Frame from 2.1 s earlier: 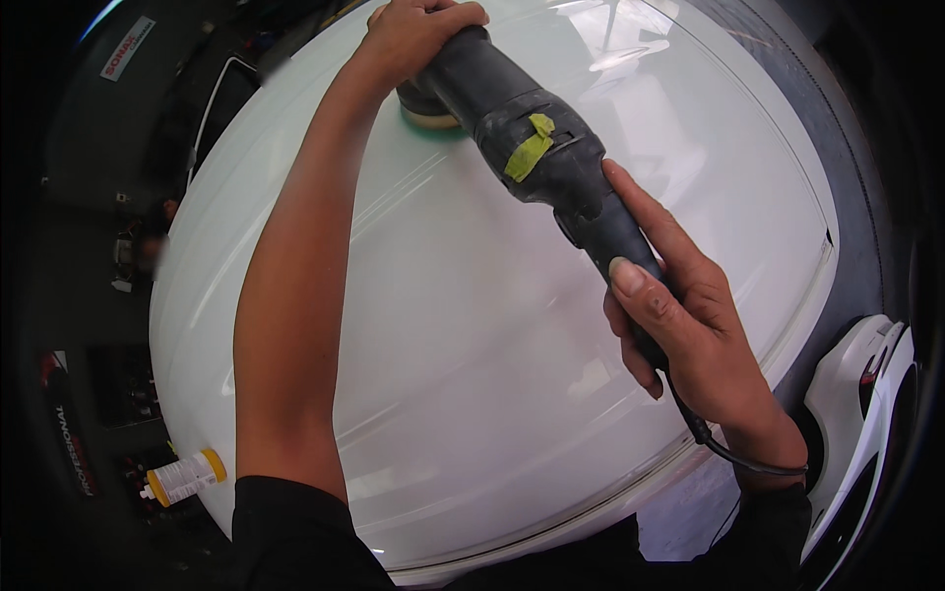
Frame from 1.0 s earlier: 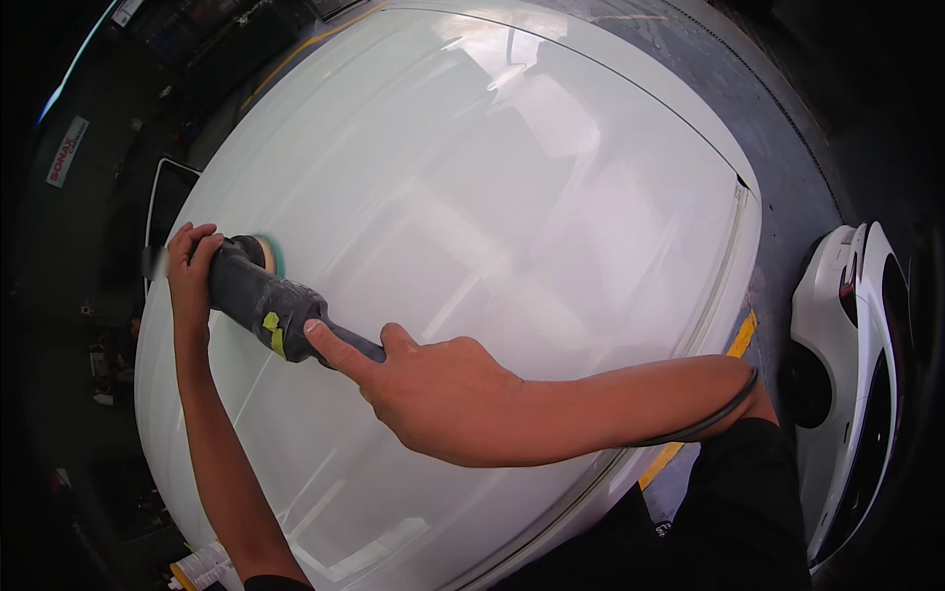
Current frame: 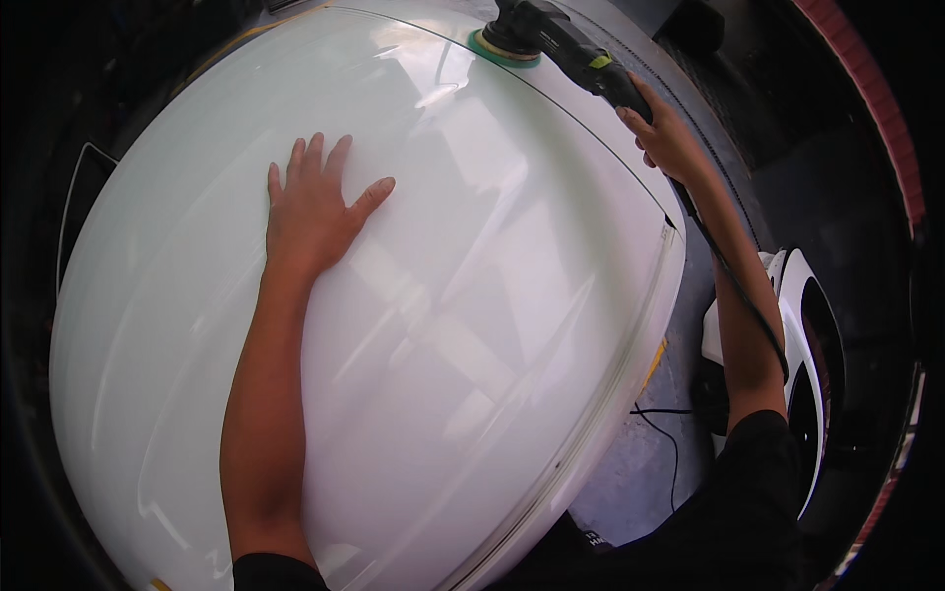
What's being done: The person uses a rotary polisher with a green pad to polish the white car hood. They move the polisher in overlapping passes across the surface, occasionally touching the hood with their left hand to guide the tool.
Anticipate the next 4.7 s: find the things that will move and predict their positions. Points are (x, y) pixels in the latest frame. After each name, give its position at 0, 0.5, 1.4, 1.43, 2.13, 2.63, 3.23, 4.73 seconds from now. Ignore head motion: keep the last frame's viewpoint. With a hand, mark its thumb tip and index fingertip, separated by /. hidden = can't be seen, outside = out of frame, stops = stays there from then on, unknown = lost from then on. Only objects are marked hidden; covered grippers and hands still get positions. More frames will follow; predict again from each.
black rotary polisher with green pad: (569, 47) (591, 60) (663, 122) (652, 111) (644, 87) (713, 192) (568, 43) (499, 21)
right hand: (619, 110)/(630, 79) (630, 107)/(638, 84) (711, 218)/(720, 186) (706, 208)/(714, 176) (688, 160)/(696, 136) (743, 294)/(753, 262) (621, 108)/(628, 83) (554, 75)/(565, 46)

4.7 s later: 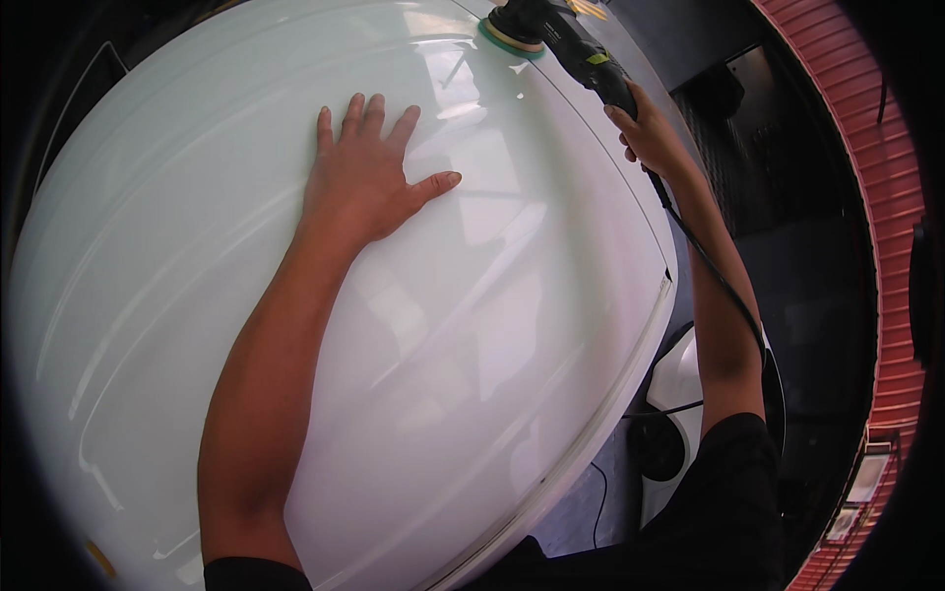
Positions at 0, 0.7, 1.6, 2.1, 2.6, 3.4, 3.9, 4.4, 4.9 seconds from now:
black rotary polisher with green pad: (571, 44) (567, 38) (573, 43) (574, 55) (602, 97) (540, 46) (584, 85) (543, 25) (563, 30)
left hand: (447, 176)/(405, 106) (454, 175)/(410, 106) (456, 177)/(411, 107) (452, 174)/(408, 105) (454, 171)/(411, 101) (448, 171)/(405, 107) (459, 165)/(417, 99) (465, 169)/(425, 103) (465, 169)/(426, 104)
right hand: (607, 111)/(621, 87) (603, 106)/(616, 86) (607, 114)/(624, 91) (614, 134)/(630, 109) (654, 213)/(671, 165) (594, 136)/(595, 63) (647, 191)/(645, 108) (591, 98)/(587, 34) (602, 100)/(600, 36)

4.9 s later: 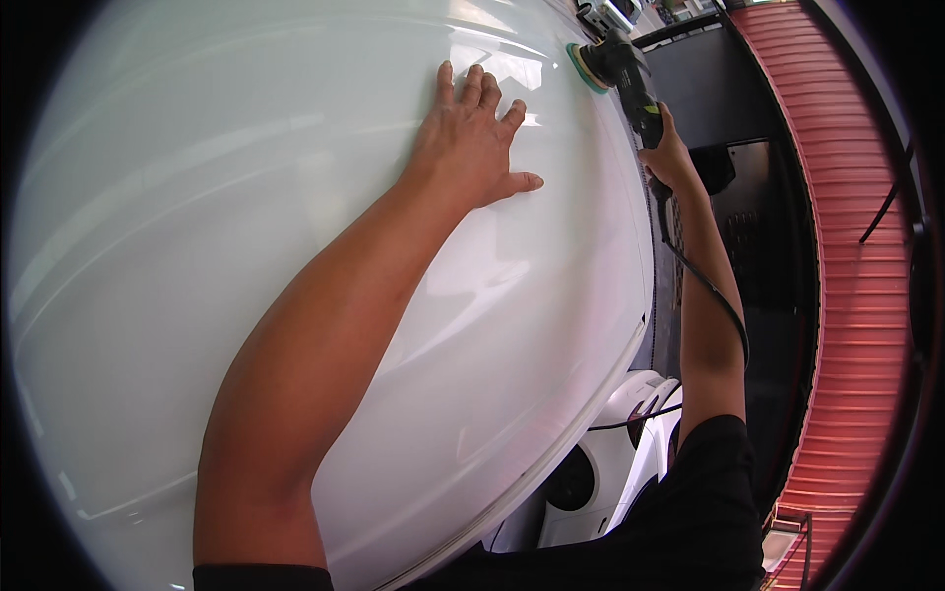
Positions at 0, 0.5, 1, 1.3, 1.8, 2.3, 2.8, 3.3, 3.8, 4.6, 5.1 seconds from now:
black rotary polisher with green pad: (635, 84) (654, 157) (636, 108) (631, 98) (642, 125) (615, 80) (615, 85) (664, 195) (612, 69) (646, 158) (612, 69)
left hand: (531, 174)/(514, 101) (525, 169)/(507, 96) (524, 169)/(507, 96) (518, 168)/(501, 90) (522, 171)/(525, 93) (622, 46)/(607, 22) (603, 38)/(592, 22) (670, 167)/(661, 130) (609, 22)/(597, 15) (645, 117)/(636, 83) (610, 25)/(598, 18)
right hand: (643, 155)/(661, 102) (664, 256)/(686, 194) (662, 202)/(674, 137) (653, 190)/(663, 125) (670, 222)/(677, 157) (641, 153)/(645, 99) (644, 136)/(649, 102) (674, 277)/(687, 233) (644, 118)/(646, 87) (664, 219)/(677, 179) (641, 118)/(645, 88)

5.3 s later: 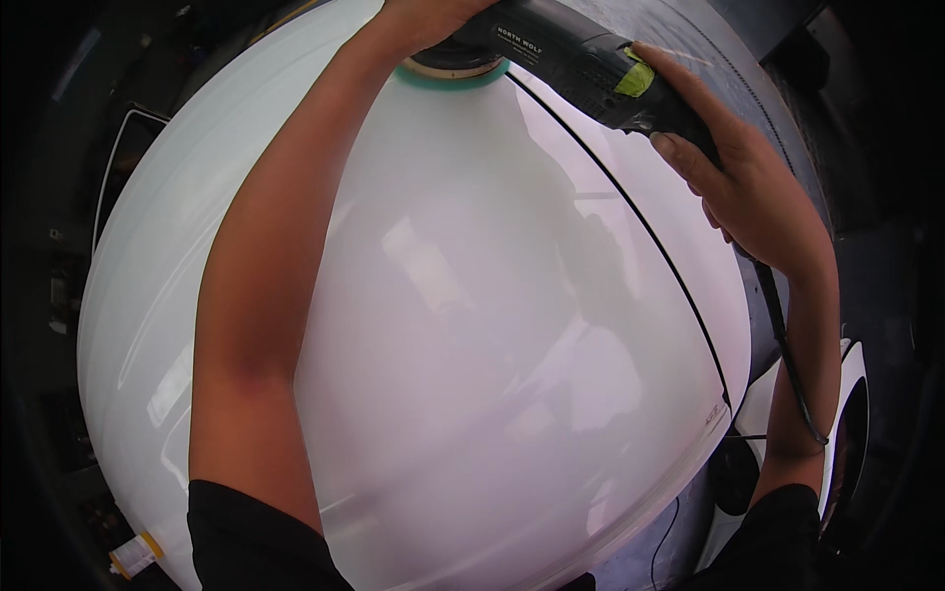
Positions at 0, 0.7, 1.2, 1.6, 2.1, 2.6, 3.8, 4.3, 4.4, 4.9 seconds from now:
black rotary polisher with green pad: (569, 56) (715, 217) (493, 6) (520, 22) (576, 72) (502, 23) (564, 47) (648, 125) (634, 107) (550, 27)
left hand: outside (696, 118)/(640, 42) outside outside outside outside outside (596, 52)/(600, 39) (595, 23)/(568, 3) outside
right hand: (660, 132)/(640, 57) (757, 349)/(785, 256) (566, 53)/outside (592, 55)/outside (650, 140)/(635, 60) (575, 52)/outside (637, 88)/(649, 22) (715, 239)/(723, 144) (706, 219)/(712, 124) (633, 111)/(618, 31)

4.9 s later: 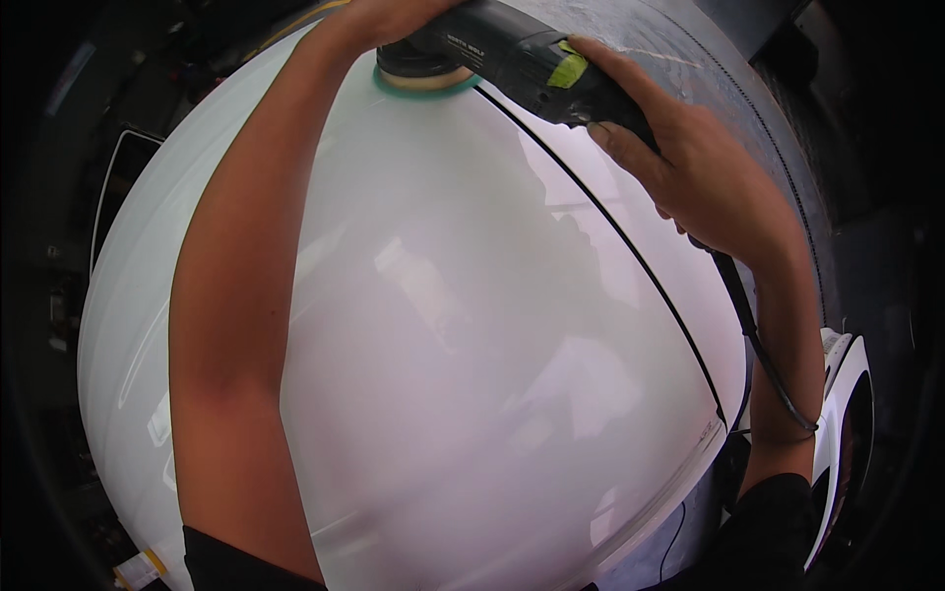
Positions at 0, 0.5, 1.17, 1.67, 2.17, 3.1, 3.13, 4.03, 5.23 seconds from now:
black rotary polisher with green pad: (517, 56) (628, 144) (515, 44) (463, 49) (549, 50) (527, 50) (514, 48) (449, 31) (658, 136)
left hand: outside (597, 55)/(548, 19) outside outside outside outside outside outside (610, 37)/(565, 17)
right hand: (603, 136)/(584, 53) (709, 292)/(710, 173) (568, 62)/(556, 4) (554, 72)/(534, 20) (614, 83)/(603, 17) (572, 65)/(562, 9) (575, 71)/(563, 11) (530, 74)/(514, 40) (780, 297)/(775, 216)

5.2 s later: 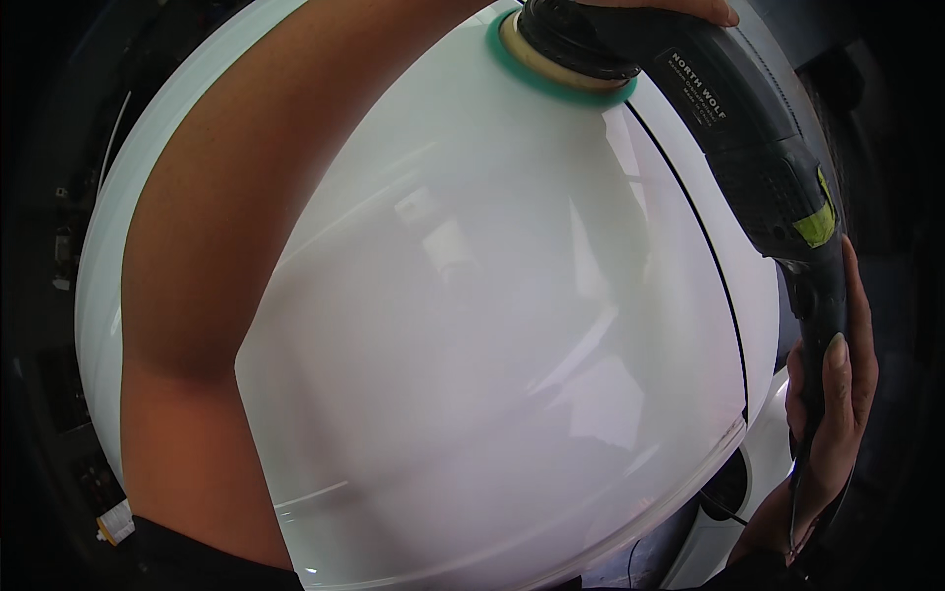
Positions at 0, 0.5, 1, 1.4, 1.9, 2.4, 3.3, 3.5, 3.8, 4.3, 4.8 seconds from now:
black rotary polisher with green pad: (746, 133) (598, 0) (769, 236) (714, 142) (602, 37) (600, 41) (682, 104) (609, 10) (590, 18) (582, 24) (313, 172)
left hand: (715, 21)/outside outside (793, 154)/(756, 113) (708, 74)/(689, 54) outside outside (660, 31)/(652, 18) outside outside outside (285, 40)/(305, 29)
right hand: (832, 323)/(835, 240) (677, 5)/outside (810, 397)/(819, 326) (777, 253)/(778, 197) (680, 88)/(673, 53) (676, 81)/(663, 44) (756, 212)/(757, 151) (692, 85)/(689, 46) (680, 93)/(683, 55) (668, 89)/(655, 55) (404, 342)/(417, 194)

